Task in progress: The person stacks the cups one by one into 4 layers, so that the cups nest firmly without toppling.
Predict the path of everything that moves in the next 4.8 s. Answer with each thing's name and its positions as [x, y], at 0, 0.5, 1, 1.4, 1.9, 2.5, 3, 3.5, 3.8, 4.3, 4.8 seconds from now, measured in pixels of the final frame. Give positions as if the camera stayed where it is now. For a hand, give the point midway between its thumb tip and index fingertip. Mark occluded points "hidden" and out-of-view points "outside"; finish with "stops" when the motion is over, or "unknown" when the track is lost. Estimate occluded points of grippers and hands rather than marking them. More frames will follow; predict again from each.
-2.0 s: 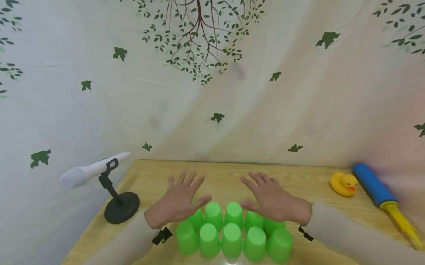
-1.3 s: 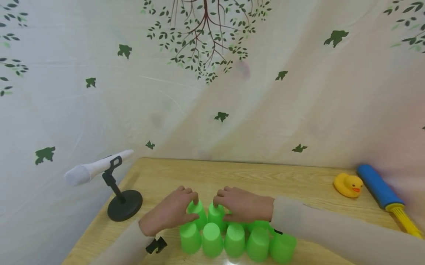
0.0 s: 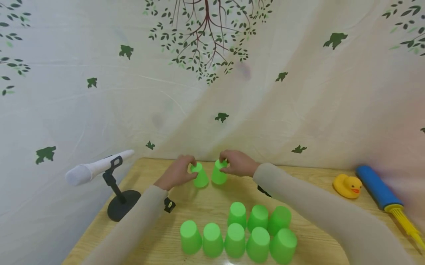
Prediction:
green plastic cup: [199, 175] [198, 169] [198, 168] [198, 168] [199, 169] [205, 166] stops
green plastic cup: [237, 213] [237, 213] [237, 213] [237, 213] [237, 213] [237, 213] [237, 213] [241, 215] [241, 215] [238, 209] [227, 177]
green plastic cup: [258, 216] [258, 216] [258, 216] [258, 216] [258, 216] [258, 216] [258, 216] [261, 218] [260, 217] [258, 214] [256, 182]
left hand: [197, 171] [197, 165] [198, 164] [197, 163] [200, 163] [217, 179] [235, 201] [240, 213] [240, 214] [236, 201] [224, 172]
right hand: [221, 167] [217, 164] [214, 163] [213, 163] [217, 161] [226, 178] [256, 197] [263, 218] [264, 218] [262, 211] [260, 180]

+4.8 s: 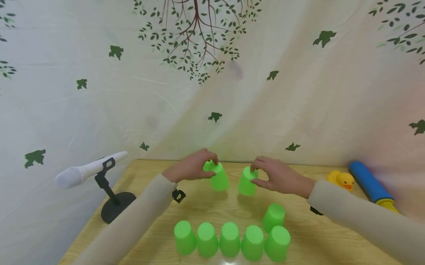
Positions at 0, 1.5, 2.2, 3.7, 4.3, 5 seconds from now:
green plastic cup: [218, 177] [223, 169] stops
green plastic cup: [248, 181] [240, 169] stops
left hand: [217, 171] [225, 162] [218, 162] [185, 202] [179, 232] [181, 235]
right hand: [252, 179] [241, 164] [244, 161] [277, 192] [281, 215] [278, 215]

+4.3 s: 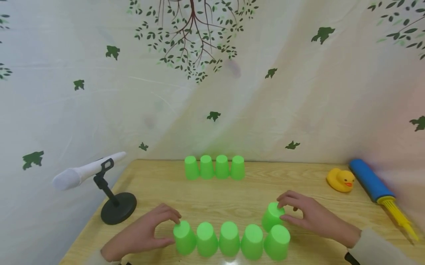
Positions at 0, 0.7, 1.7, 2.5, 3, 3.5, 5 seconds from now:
green plastic cup: [273, 215] [272, 215] [264, 181] [255, 169] [253, 168] [253, 168] [242, 152]
green plastic cup: [185, 238] [185, 237] [182, 199] [187, 183] [186, 181] [187, 180] [193, 155]
left hand: [178, 232] [180, 234] [180, 196] [185, 179] [184, 176] [185, 175] [192, 152]
right hand: [280, 214] [277, 214] [267, 178] [255, 163] [254, 162] [254, 163] [246, 149]

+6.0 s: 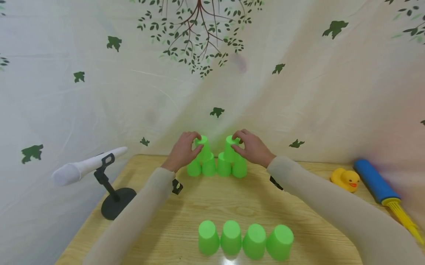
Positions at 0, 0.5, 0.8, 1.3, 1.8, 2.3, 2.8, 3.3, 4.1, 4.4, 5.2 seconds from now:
left hand: [203, 143] [203, 142] [203, 142] [203, 142] [201, 142] [195, 143] [193, 173] [209, 219] [206, 233] unknown
right hand: [233, 144] [234, 143] [233, 143] [234, 143] [235, 144] [240, 145] [240, 182] [239, 236] stops

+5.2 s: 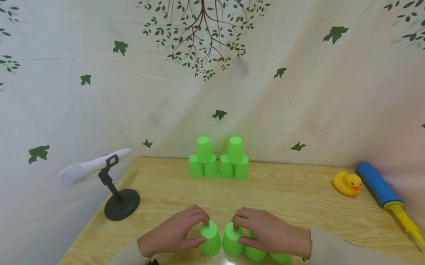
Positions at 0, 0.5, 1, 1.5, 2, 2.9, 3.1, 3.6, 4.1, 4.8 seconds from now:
green plastic cup: [211, 239] [205, 226] [206, 212] [210, 183] [216, 154] [219, 148] stops
green plastic cup: [232, 239] [233, 227] [235, 216] [234, 184] [238, 151] [238, 137] [238, 138] [238, 133] [236, 127] [229, 129]
left hand: [208, 233] [203, 221] [204, 207] [206, 178] [214, 149] [218, 142] stops
right hand: [238, 238] [239, 225] [240, 215] [242, 183] [247, 151] [245, 136] [245, 138] [245, 131] [239, 123] [230, 123]

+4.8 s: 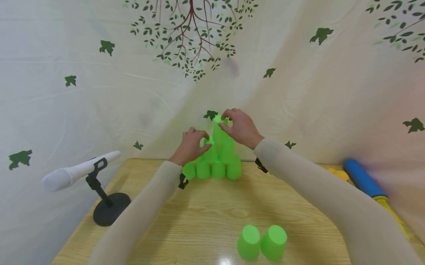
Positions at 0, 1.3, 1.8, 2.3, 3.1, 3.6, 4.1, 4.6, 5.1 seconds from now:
green plastic cup: [249, 243] [249, 243] [249, 243] [249, 243] [251, 244] [240, 231] [221, 202] [203, 170] [199, 140]
green plastic cup: [274, 243] [274, 243] [274, 243] [274, 243] [275, 244] [270, 236] [262, 214] [247, 187] [232, 152]
left hand: [211, 142] [214, 154] [227, 190] [250, 230] [252, 241] [239, 227] [219, 199] [200, 166] [197, 133]
right hand: [221, 123] [244, 139] [263, 181] [278, 234] [280, 242] [277, 234] [269, 215] [254, 186] [240, 150]

